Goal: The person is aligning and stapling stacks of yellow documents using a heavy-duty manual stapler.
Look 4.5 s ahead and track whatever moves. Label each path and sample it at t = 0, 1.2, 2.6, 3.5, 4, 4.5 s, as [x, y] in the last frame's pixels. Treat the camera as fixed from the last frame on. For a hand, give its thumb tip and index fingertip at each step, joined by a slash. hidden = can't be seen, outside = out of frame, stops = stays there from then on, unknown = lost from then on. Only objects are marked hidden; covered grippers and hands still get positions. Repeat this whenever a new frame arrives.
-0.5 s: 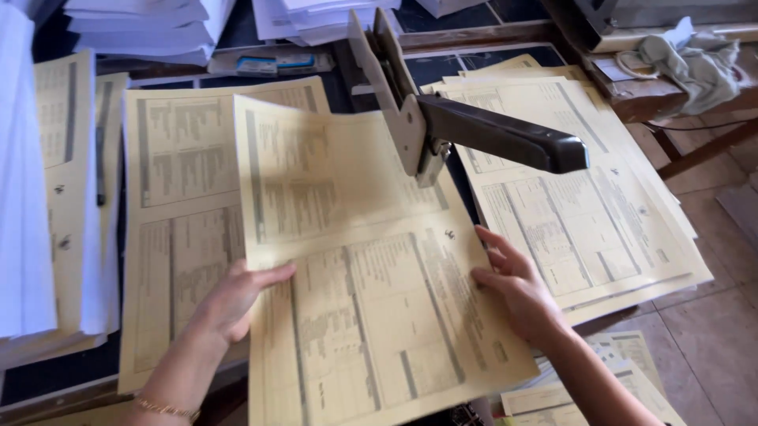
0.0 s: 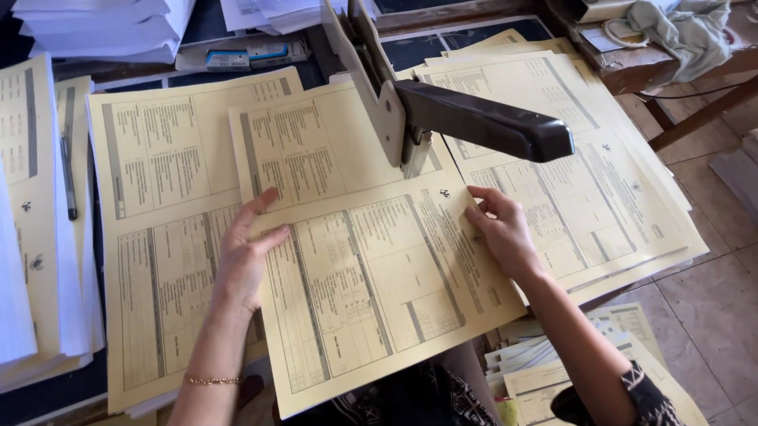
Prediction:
heavy-duty stapler's black lever handle: [488, 118] [488, 118] [483, 119] [451, 165] stops
left hand: [287, 226]/[274, 185] [293, 234]/[292, 200] [298, 232]/[289, 195] stops
right hand: [460, 213]/[465, 187] [460, 52]/[457, 37] [428, 83]/[422, 108] [447, 201]/[434, 125] [442, 200]/[431, 126] [439, 200]/[431, 126]

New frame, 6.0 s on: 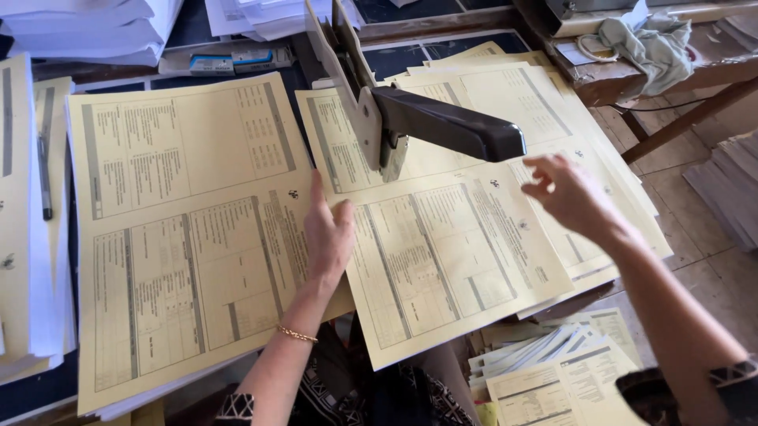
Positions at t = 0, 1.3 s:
heavy-duty stapler's black lever handle: [450, 122] [437, 156]
left hand: [344, 205]/[316, 168] [365, 207]/[350, 183]
right hand: [524, 192]/[521, 171] [408, 164]/[394, 155]

